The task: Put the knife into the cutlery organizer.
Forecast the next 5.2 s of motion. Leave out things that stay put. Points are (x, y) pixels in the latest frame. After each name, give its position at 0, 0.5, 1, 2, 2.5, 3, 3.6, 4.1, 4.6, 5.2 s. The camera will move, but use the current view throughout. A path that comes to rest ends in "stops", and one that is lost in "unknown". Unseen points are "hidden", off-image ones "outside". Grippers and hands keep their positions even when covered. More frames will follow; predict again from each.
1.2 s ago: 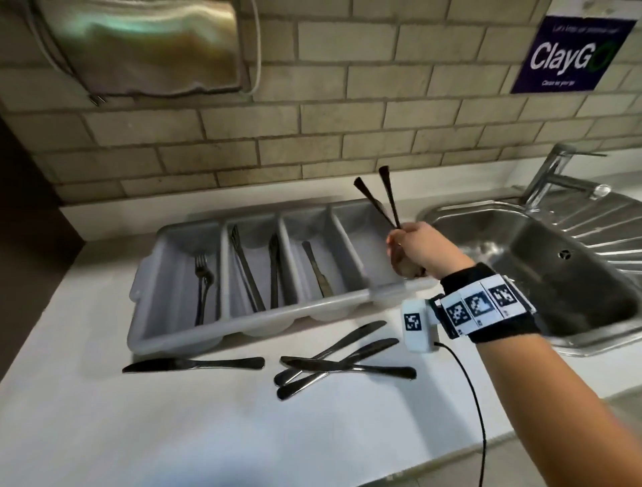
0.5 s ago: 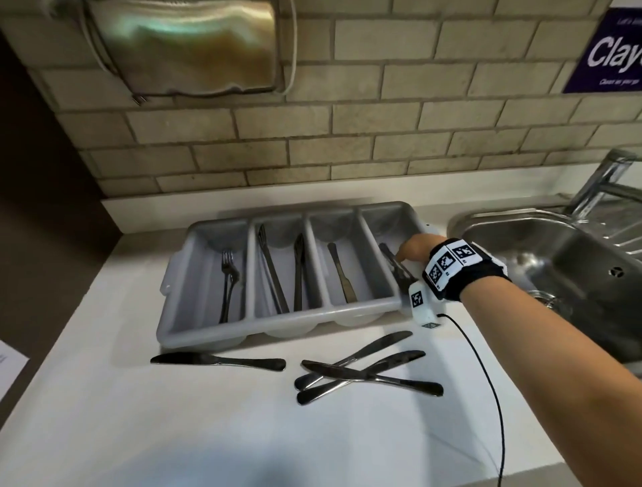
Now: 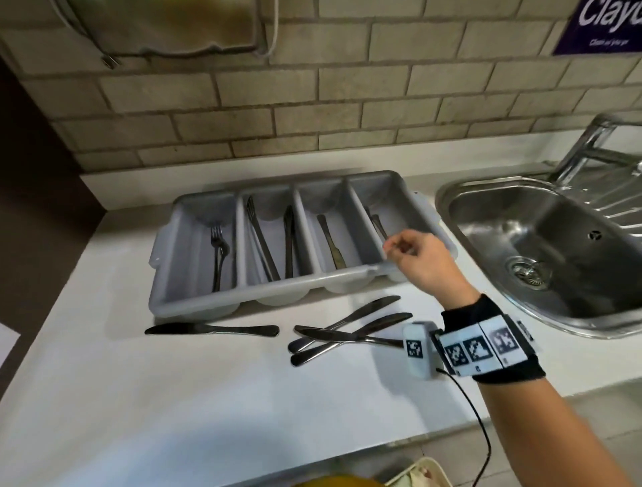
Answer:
steel table knife: (356, 337) (357, 337) (357, 336) (362, 310) (402, 260) (339, 283) (293, 278) (304, 247) hidden hidden
steel table knife: (345, 320) (345, 320) (346, 320) (351, 322) (349, 294) (312, 237) (283, 267) (302, 237) hidden hidden

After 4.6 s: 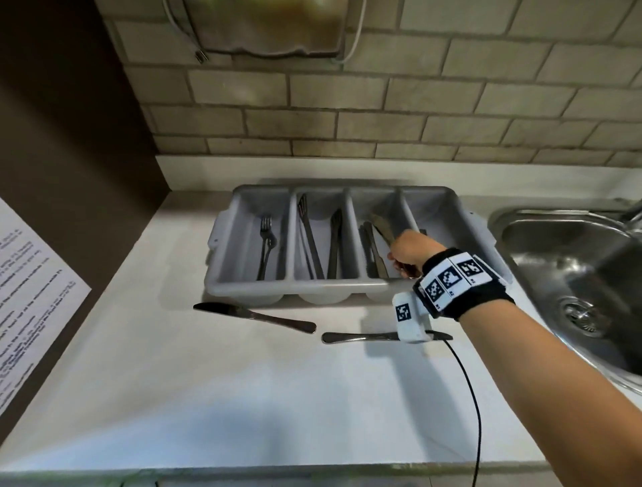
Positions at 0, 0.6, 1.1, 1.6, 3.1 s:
steel table knife: (386, 336) (386, 336) (386, 336) hidden (367, 339)
steel table knife: (255, 316) (255, 316) (255, 316) (255, 316) (304, 305)

